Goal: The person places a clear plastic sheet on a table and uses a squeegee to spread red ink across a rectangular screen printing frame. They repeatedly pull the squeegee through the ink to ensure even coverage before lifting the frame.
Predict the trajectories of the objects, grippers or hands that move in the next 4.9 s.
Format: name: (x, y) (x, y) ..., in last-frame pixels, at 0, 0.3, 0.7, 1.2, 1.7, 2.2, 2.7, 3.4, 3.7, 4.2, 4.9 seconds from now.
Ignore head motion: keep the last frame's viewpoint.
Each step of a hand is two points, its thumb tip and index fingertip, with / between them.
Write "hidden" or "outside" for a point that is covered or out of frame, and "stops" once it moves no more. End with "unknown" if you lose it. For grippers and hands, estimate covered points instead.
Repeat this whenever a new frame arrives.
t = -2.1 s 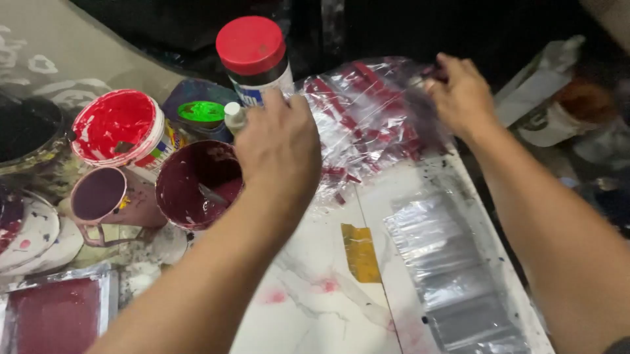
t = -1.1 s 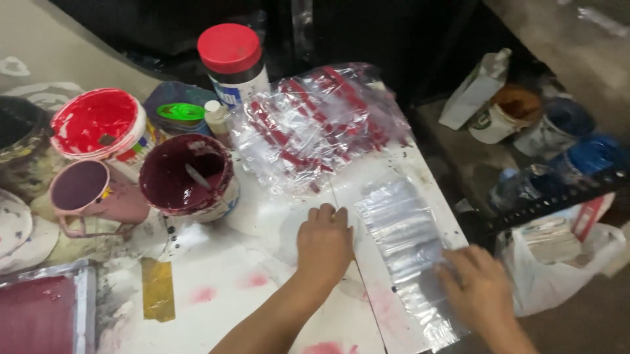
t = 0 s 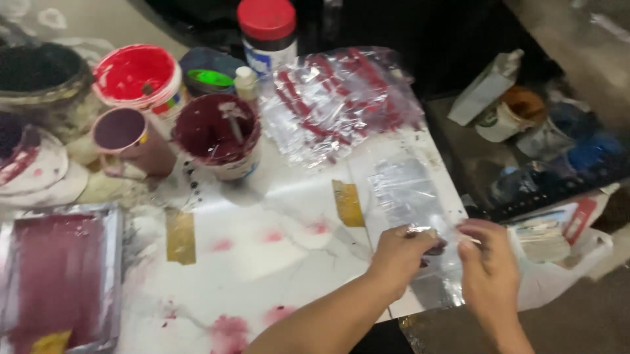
clear plastic sheet: (443, 258) (441, 253) (412, 250) (313, 263) (271, 274) (274, 278) (271, 278) (271, 280) (271, 281) (274, 279) (280, 277)
left hand: (436, 231)/(438, 238) (416, 215)/(425, 226) (401, 210)/(407, 206) (233, 243)/(228, 230) (181, 281)/(174, 251) (183, 286)/(187, 262) (179, 289)/(176, 261) (186, 291)/(179, 266) (185, 294)/(177, 268) (183, 289)/(172, 267) (252, 317)/(221, 280)
right hand: (467, 241)/(463, 231) (467, 279)/(471, 244) (434, 298)/(425, 282) (390, 287)/(388, 278) (359, 276)/(346, 274) (359, 267)/(354, 256) (362, 266)/(357, 254) (360, 265)/(364, 248) (362, 266)/(362, 248) (364, 264)/(369, 245) (345, 292)/(346, 265)

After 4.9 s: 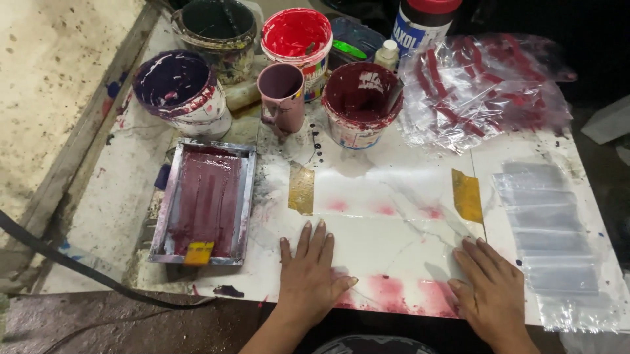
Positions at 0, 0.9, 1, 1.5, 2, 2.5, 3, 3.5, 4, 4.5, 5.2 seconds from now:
right hand: (453, 279)/(456, 254) (458, 267)/(466, 252) (458, 266)/(468, 252) (448, 274)/(457, 247) (450, 273)/(457, 251) (451, 271)/(459, 252) (453, 271)/(462, 251) (454, 270)/(462, 250) (454, 269)/(463, 251) (458, 267)/(467, 251) (462, 266)/(470, 251)

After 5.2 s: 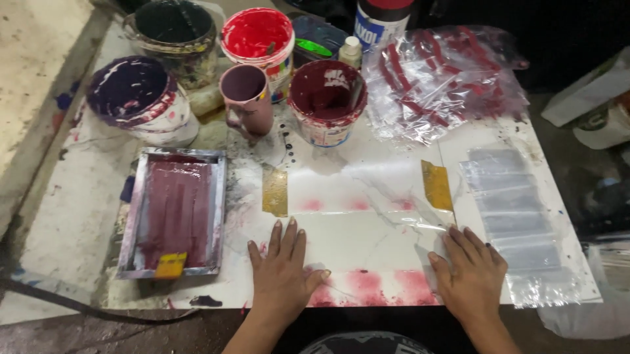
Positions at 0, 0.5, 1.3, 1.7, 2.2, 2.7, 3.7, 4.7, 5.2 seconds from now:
clear plastic sheet: (362, 242) (361, 243) (361, 248) (361, 248) (361, 247) (359, 249) (390, 255) (391, 240) (391, 240)
screen printing frame: (175, 212) (175, 212) (175, 212) (175, 212) (175, 212) (183, 213) (315, 247) (408, 234) (414, 235)
left hand: (326, 272)/(302, 233) (324, 268)/(298, 231) (319, 268)/(296, 231) (312, 262)/(295, 231) (313, 262)/(293, 231) (148, 205)/(127, 204) (276, 248)/(262, 254) (374, 239)/(366, 237) (380, 237)/(369, 223)
right hand: (437, 254)/(444, 239) (438, 255)/(445, 239) (439, 254)/(446, 239) (438, 253)/(445, 240) (439, 254)/(447, 239) (450, 255)/(456, 233) (454, 257)/(459, 238) (476, 301)/(471, 279) (485, 305)/(483, 283)

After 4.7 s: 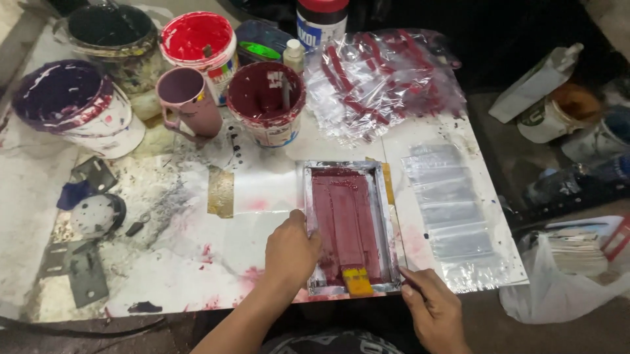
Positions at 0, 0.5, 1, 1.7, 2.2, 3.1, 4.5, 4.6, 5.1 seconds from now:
left hand: (312, 234)/(305, 233) (318, 233)/(310, 219) (319, 236)/(312, 236) (321, 239)/(313, 236) (314, 239)/(304, 229) (321, 243)/(310, 232) stops
right hand: (406, 288)/(402, 268) (415, 292)/(414, 271) (410, 295)/(409, 275) (414, 299)/(410, 278) stops

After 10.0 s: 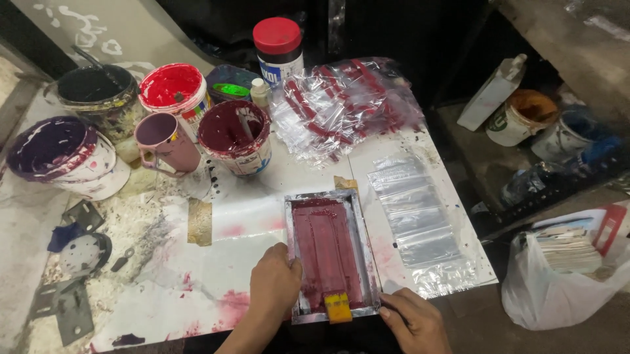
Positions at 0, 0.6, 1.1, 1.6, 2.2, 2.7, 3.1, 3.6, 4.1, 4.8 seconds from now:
screen printing frame: (330, 255) (330, 255) (330, 254) (326, 255) (317, 253) stops
yellow squeegee: (338, 308) (338, 308) (338, 308) (338, 308) (332, 305) (328, 302) (329, 280) (330, 256) hidden hidden
left hand: (294, 260)/(289, 261) (294, 261)/(288, 267) (298, 263)/(291, 265) (310, 277)/(292, 236) (305, 321)/(291, 238) (305, 322)/(292, 237) (306, 321)/(292, 237) (304, 324)/(293, 240) stops
right hand: (382, 310)/(378, 293) (382, 307)/(376, 294) (378, 303)/(378, 288) (373, 303)/(375, 289) (338, 328)/(337, 298) (333, 306)/(325, 299) (341, 299)/(347, 300) (329, 258)/(336, 273) (327, 217)/(334, 212) (324, 216)/(324, 208)

